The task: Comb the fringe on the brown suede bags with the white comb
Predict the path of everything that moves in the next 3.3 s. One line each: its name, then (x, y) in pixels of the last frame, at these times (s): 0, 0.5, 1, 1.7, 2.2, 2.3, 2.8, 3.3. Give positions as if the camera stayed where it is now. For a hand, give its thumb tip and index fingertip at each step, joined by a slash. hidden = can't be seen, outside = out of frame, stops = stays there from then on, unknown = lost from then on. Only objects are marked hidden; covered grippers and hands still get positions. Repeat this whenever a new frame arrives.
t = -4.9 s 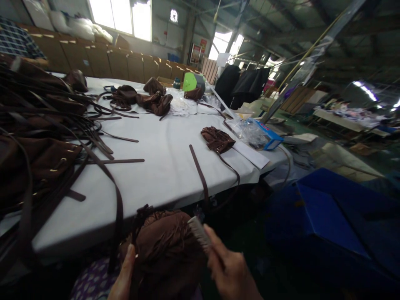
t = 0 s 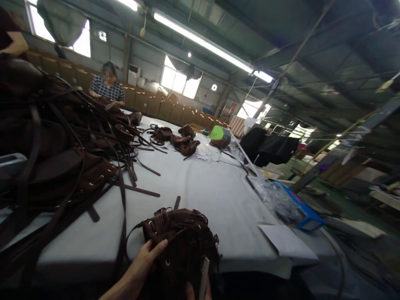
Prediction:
brown suede fringed bag: (181, 248) (180, 262) (154, 289) outside outside outside outside outside
white comb: hidden hidden outside outside outside outside (199, 298) (188, 292)
left hand: (167, 238)/(168, 238) (180, 269)/(181, 262) (151, 299)/(159, 290) outside outside outside outside (178, 299)/(183, 298)

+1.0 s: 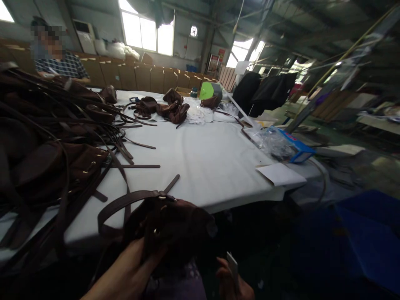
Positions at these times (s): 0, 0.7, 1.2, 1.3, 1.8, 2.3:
brown suede fringed bag: (170, 235) (190, 255) (187, 252) (187, 253) (188, 256) (184, 252)
white comb: (233, 268) (219, 262) (188, 244) (192, 240) (214, 230) (204, 229)
left hand: (167, 243)/(175, 234) (196, 266)/(197, 247) (200, 269)/(199, 257) (197, 270)/(198, 256) (198, 276)/(201, 258) (195, 236)/(200, 234)
right hand: (225, 267)/(217, 257) (219, 270)/(214, 257) (201, 264)/(191, 237) (205, 262)/(194, 236) (227, 251)/(216, 226) (212, 245)/(209, 225)

